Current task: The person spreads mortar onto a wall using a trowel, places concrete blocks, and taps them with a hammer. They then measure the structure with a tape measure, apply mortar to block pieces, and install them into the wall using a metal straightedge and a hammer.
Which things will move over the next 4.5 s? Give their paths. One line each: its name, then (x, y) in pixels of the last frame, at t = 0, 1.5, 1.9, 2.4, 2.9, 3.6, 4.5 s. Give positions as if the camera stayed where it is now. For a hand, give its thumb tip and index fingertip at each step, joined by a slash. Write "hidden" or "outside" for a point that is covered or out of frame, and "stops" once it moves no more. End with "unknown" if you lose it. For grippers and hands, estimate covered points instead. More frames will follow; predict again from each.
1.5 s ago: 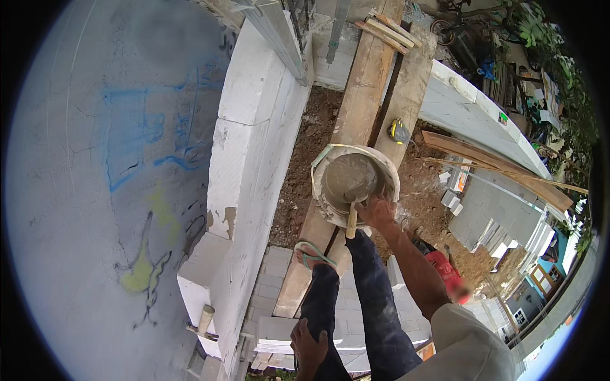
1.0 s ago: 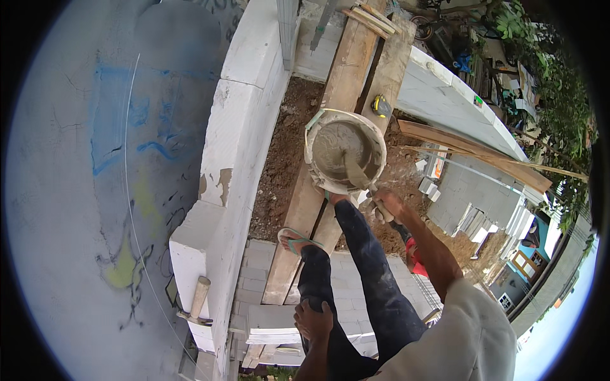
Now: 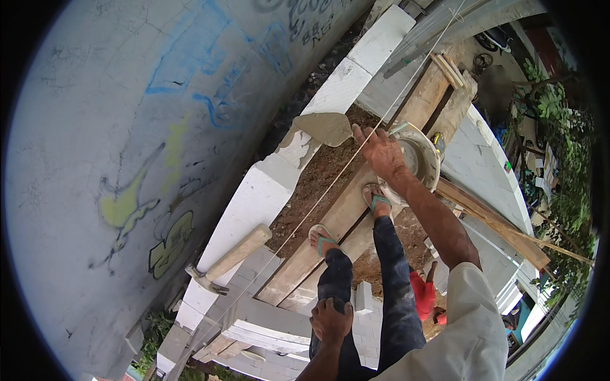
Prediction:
mortar trowel with wooden handle: (330, 130) (402, 164) (360, 98) (400, 181) (395, 183) (400, 46) (401, 181)
right hand: (370, 146)/(358, 125) (401, 189)/(397, 187) (363, 130)/(369, 116) (391, 214)/(396, 208) (400, 202)/(402, 198) (388, 88)/(394, 79) (403, 195)/(404, 199)

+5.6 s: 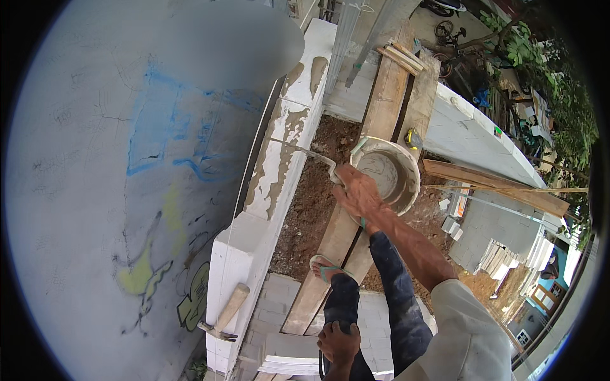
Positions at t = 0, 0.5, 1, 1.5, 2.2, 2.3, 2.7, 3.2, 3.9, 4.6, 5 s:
mortar trowel with wooden handle: (309, 153) (384, 182) (361, 177) (317, 65) (310, 64) (297, 75) (378, 174) (372, 196) (361, 57) (398, 193) (376, 196)
right hand: (337, 188)/(340, 174) (388, 193)/(390, 192) (367, 210)/(362, 211) (313, 66)/(317, 67) (330, 93)/(332, 78) (328, 98)/(326, 86) (385, 205)/(389, 199) (390, 212)/(389, 212) (368, 69)/(366, 61) (404, 210)/(407, 204) (387, 217)/(387, 211)

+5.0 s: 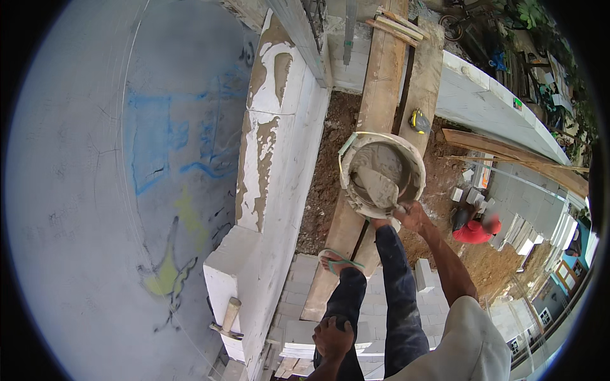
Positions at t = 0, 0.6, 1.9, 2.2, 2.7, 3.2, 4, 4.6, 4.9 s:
mortar trowel with wooden handle: (381, 190) (318, 163) (277, 223) (257, 237) (266, 250) (410, 198) (350, 271) hidden hidden
white concrete block: (300, 333) (300, 333) (300, 333) (300, 333) (300, 333) (300, 333) (300, 333) (300, 333) (326, 336)
right hand: (393, 214)/(394, 206) (333, 194)/(333, 174) (309, 244)/(311, 233) (291, 262)/(291, 252) (293, 279)/(288, 267) (411, 216)/(415, 218) (357, 294)/(350, 259) (296, 339)/(279, 338) (298, 336)/(281, 336)

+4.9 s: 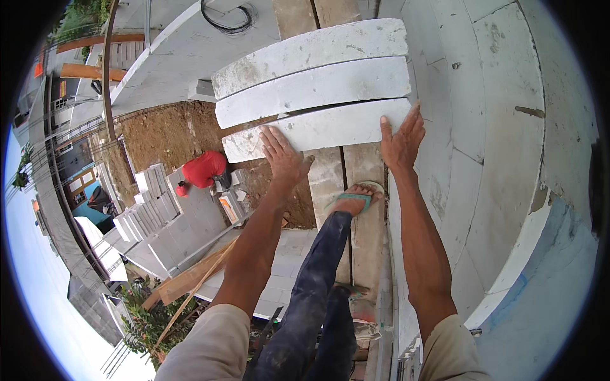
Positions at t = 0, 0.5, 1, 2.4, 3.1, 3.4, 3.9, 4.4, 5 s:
white concrete block: (319, 130) (322, 130) (331, 136) (367, 234) (323, 234) (309, 230) (420, 238) (412, 250) (394, 246)
left hand: (312, 156)/(272, 128) (283, 159)/(243, 143) (314, 162)/(310, 119) (286, 258)/(276, 221) (286, 242)/(273, 208) (312, 218)/(303, 185) (383, 235)/(386, 203) (364, 230)/(381, 199) (356, 181)/(389, 169)
right hand: (383, 120)/(420, 104) (385, 124)/(422, 105) (382, 151)/(422, 127) (312, 312)/(318, 297) (385, 208)/(377, 164) (381, 173)/(373, 164) (385, 372)/(419, 356) (392, 278)/(410, 241) (381, 302)/(405, 277)

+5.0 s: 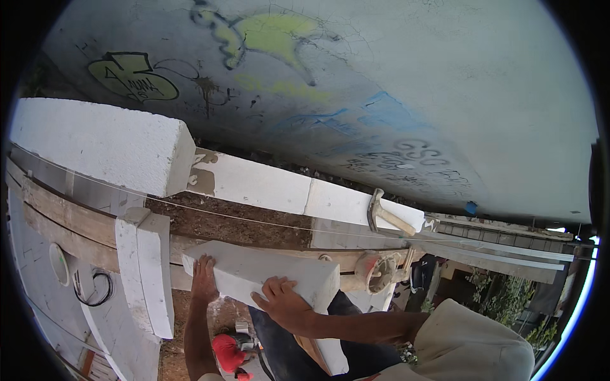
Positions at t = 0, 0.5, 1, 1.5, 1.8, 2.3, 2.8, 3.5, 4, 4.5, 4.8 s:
white concrete block: (259, 273) (303, 303) (410, 315) (505, 261) (505, 232) (471, 221) (460, 221) (451, 223) (439, 223) stops
left hand: (217, 279)/(211, 257) (262, 318)/(268, 287) (374, 355)/(384, 320) (495, 295)/(510, 258) (502, 241)/(512, 214) (467, 231)/(475, 208) (463, 232)/(469, 210) (450, 234)/(455, 212) (436, 232)/(441, 212) (429, 233)/(434, 213) (425, 233)/(431, 211)
right hand: (278, 306)/(262, 287) (374, 324)/(364, 293) (409, 325)/(416, 301) (496, 274)/(511, 251) (505, 242)/(515, 222) (483, 235)/(486, 215) (473, 238)/(478, 216) (465, 237)/(467, 216) (454, 237)/(453, 217) (461, 226)/(462, 213) (494, 247)/(499, 242)

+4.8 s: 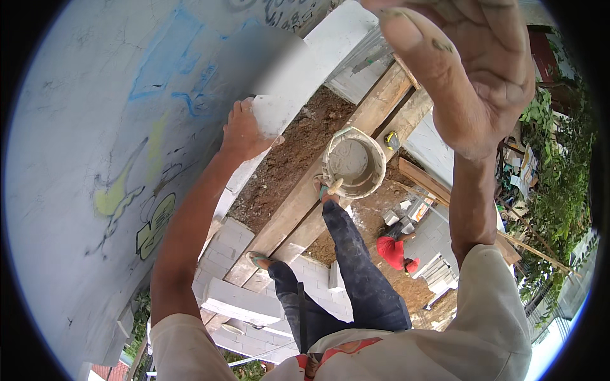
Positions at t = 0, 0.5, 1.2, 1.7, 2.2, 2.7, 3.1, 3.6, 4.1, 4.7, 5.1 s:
white concrete block: (300, 71) (291, 91) (283, 98) (283, 98) (274, 103) (281, 98) (288, 85) (296, 78) (292, 84) (296, 91) (299, 88)
claw hammer with wooden handle: (212, 231) (212, 231) (198, 248) (270, 209) (293, 152) (292, 147) (329, 77) (369, 48) (356, 47) (345, 70) (350, 80)
left hand: (273, 141)/(247, 104) (250, 157)/(230, 126) (261, 309)/(253, 301) (242, 232)/(213, 219) (245, 184)/(215, 154) (244, 186)/(217, 155) (282, 137)/(247, 97) (282, 133)/(255, 95) (280, 130)/(257, 95) (285, 129)/(261, 93) (287, 127)/(259, 92)
right hand: (362, 47)/outside (233, 245)/(220, 229) (205, 247)/(201, 239) (273, 244)/(288, 223) (297, 183)/(311, 166) (305, 172)/(317, 162) (335, 112)/(349, 106) (371, 66)/(384, 62) (360, 69)/(375, 66) (349, 99)/(363, 95) (349, 108)/(363, 108)

